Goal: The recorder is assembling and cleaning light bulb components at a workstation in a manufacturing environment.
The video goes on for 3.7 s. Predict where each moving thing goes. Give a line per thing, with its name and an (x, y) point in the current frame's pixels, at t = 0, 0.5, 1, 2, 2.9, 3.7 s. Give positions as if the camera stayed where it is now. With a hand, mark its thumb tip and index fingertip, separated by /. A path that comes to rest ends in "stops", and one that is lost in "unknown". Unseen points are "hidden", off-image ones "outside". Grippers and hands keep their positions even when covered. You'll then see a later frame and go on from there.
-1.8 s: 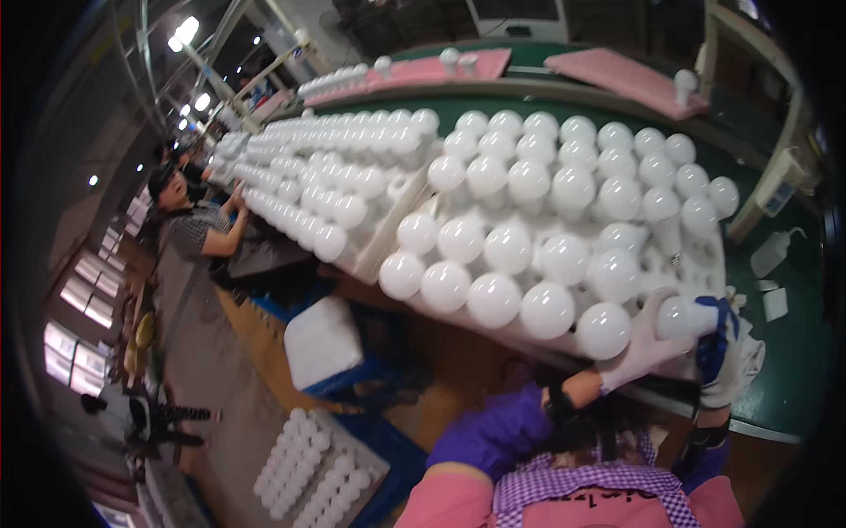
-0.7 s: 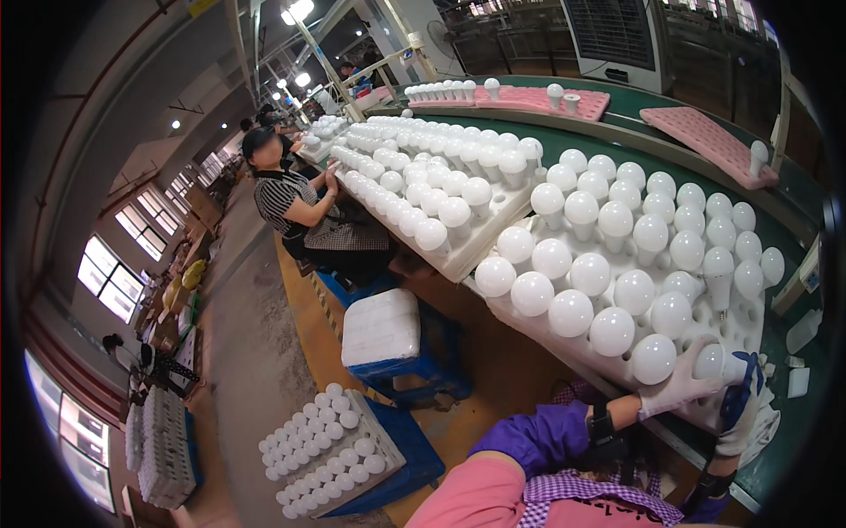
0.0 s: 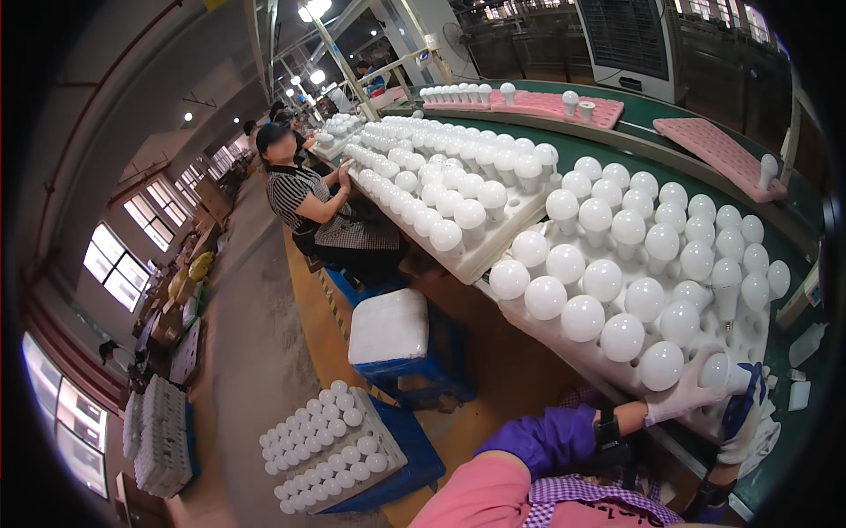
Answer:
right hand: (743, 387)/(752, 367) (739, 392)/(751, 371) (742, 395)/(758, 369) (737, 392)/(754, 366) (745, 388)/(750, 366) (747, 375)/(733, 375)

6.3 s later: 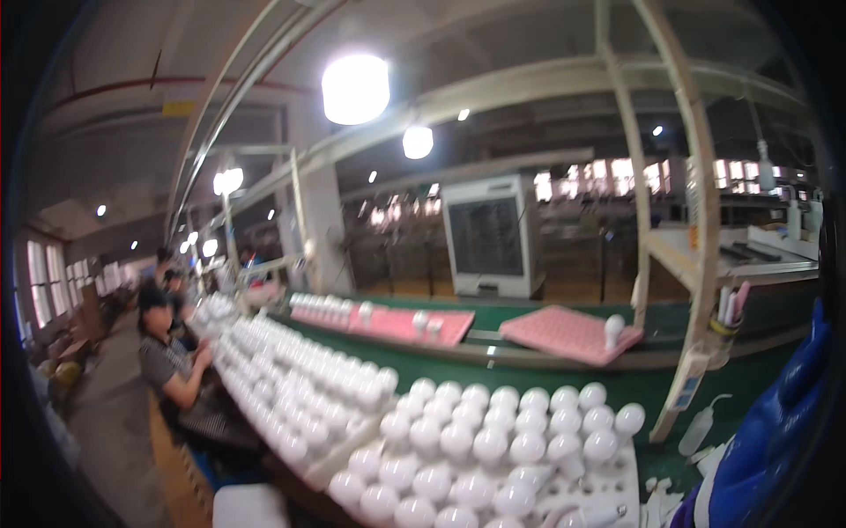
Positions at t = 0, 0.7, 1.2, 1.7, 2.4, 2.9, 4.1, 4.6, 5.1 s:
white LED light bulb: (588, 517) (595, 512) (604, 516) (594, 511) (578, 522) stops
left hand: outside/(576, 504) (601, 527)/(581, 497) outside/(589, 504) (594, 525)/(576, 497) (555, 512)/(563, 506) (574, 519)/(556, 500) (544, 505)/(565, 502) outside/(561, 495) (562, 522)/(564, 498)

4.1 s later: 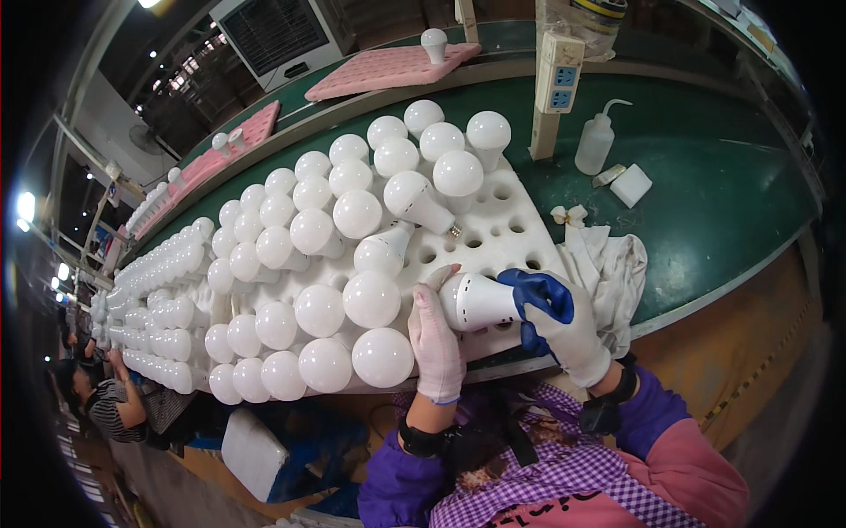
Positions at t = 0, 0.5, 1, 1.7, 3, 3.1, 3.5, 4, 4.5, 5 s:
white LED light bulb: (476, 302) (475, 299) (476, 295) (479, 306) (531, 281) (529, 294) (499, 311) (494, 312) (500, 317) (489, 317)
small off-white sponge piece: (575, 215) (575, 215) (575, 215) (575, 215) hidden hidden hidden hidden (587, 197) (504, 290)
left hand: (424, 283)/(453, 267) (471, 316)/(440, 260) (456, 306)/(447, 262) (493, 331)/(456, 275) (544, 300)/(498, 255) (542, 314)/(496, 267) (517, 338)/(467, 291) (511, 338)/(460, 293) (515, 349)/(471, 294) (518, 344)/(462, 288)
right hand: (519, 301)/(509, 278) (517, 306)/(509, 282) (522, 280)/(511, 274) (533, 281)/(525, 265) (568, 242)/(576, 208) (564, 261)/(566, 213) (571, 274)/(572, 251) (570, 214)/(572, 196) (583, 205)/(583, 182) (534, 290)/(510, 256)

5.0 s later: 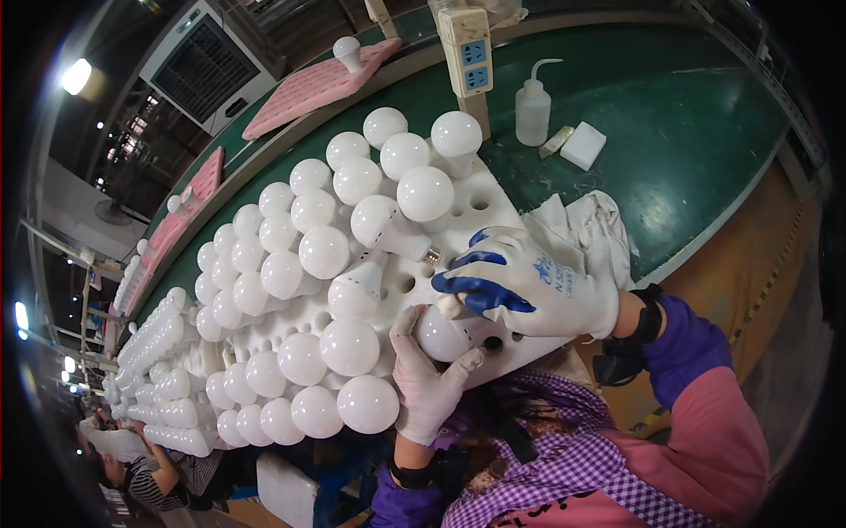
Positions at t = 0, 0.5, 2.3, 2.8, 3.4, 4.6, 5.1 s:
white LED light bulb: (449, 331) (450, 328) (436, 317) (446, 320) (464, 327) (462, 323) (454, 305)
small off-white sponge piece: (451, 306) (448, 304) hidden hidden (455, 301) hidden (487, 250)
left hand: (485, 352)/(416, 307) (480, 352)/(421, 305) (450, 332)/(409, 305) (459, 335)/(414, 303) (486, 346)/(434, 304) (446, 352)/(430, 300) (404, 320)/(463, 298)
right hand: (483, 299)/(444, 273) (472, 312)/(442, 292) (484, 318)/(459, 291) (485, 310)/(464, 288) (474, 313)/(453, 293) (517, 288)/(493, 263) (500, 266)/(496, 236)

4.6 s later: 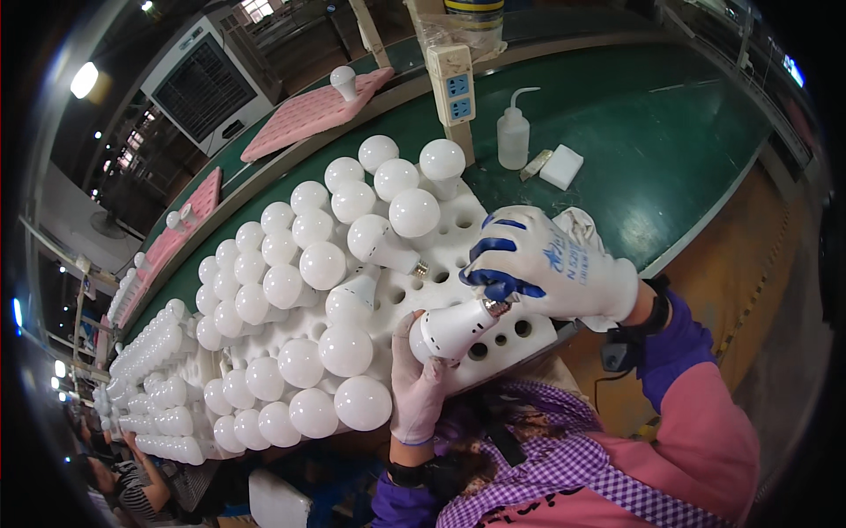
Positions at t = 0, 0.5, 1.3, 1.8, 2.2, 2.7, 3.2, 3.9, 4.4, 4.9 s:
white LED light bulb: (449, 330) (442, 315) (435, 311) (433, 311) (444, 307) (482, 305) (485, 307) (483, 316) (493, 326) (487, 318)
small off-white sponge piece: hidden (470, 262) (439, 279) (511, 186) hidden hidden hidden hidden hidden hidden
white cleaning cloth: (578, 231) (578, 231) (578, 231) (578, 231) (547, 274) (516, 326) (506, 319) (523, 329) (513, 347) (523, 338)
left hand: (435, 355)/(420, 311) (396, 329)/(450, 309) (395, 328)/(442, 307) (394, 326)/(445, 306) (395, 327)/(441, 305) (430, 321)/(468, 297) (482, 346)/(445, 311) (464, 351)/(444, 314) (436, 329)/(493, 320) (481, 359)/(439, 323)
right hand: (498, 295)/(476, 273) (482, 276)/(478, 249) (457, 304)/(447, 276) (504, 196)/(504, 168) (550, 271)/(538, 234) (536, 327)/(510, 273) (498, 343)/(493, 286) (487, 360)/(486, 297) (507, 365)/(483, 299) (495, 357)/(486, 299)

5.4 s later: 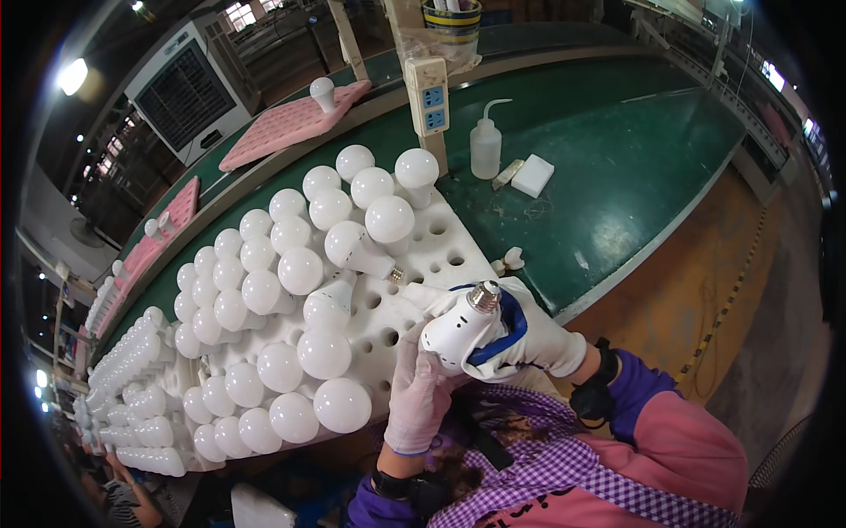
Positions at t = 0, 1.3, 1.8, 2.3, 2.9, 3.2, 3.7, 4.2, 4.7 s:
white LED light bulb: (457, 330) (448, 330) (476, 288) (471, 292) (472, 304) (465, 340) (432, 337) (431, 320) (367, 138)
white cleaning cloth: (486, 327) (471, 325) (505, 323) (532, 265) (529, 273) (520, 296) (517, 282) (512, 334) (512, 334)
left hand: (420, 351)/(435, 318) (397, 349)/(417, 319) (469, 334)/(433, 297) (468, 323)/(451, 289) (469, 331)/(447, 292) (473, 370)/(419, 335) (440, 373)/(388, 335) (454, 375)/(386, 332) (373, 423)/(339, 388)
right hand: (470, 366)/(454, 309) (473, 340)/(458, 305) (495, 300)/(488, 283) (538, 274)/(529, 253) (541, 255)/(530, 238) (539, 281)/(532, 258) (517, 271)/(514, 224) (463, 285)/(445, 260) (383, 135)/(379, 107)

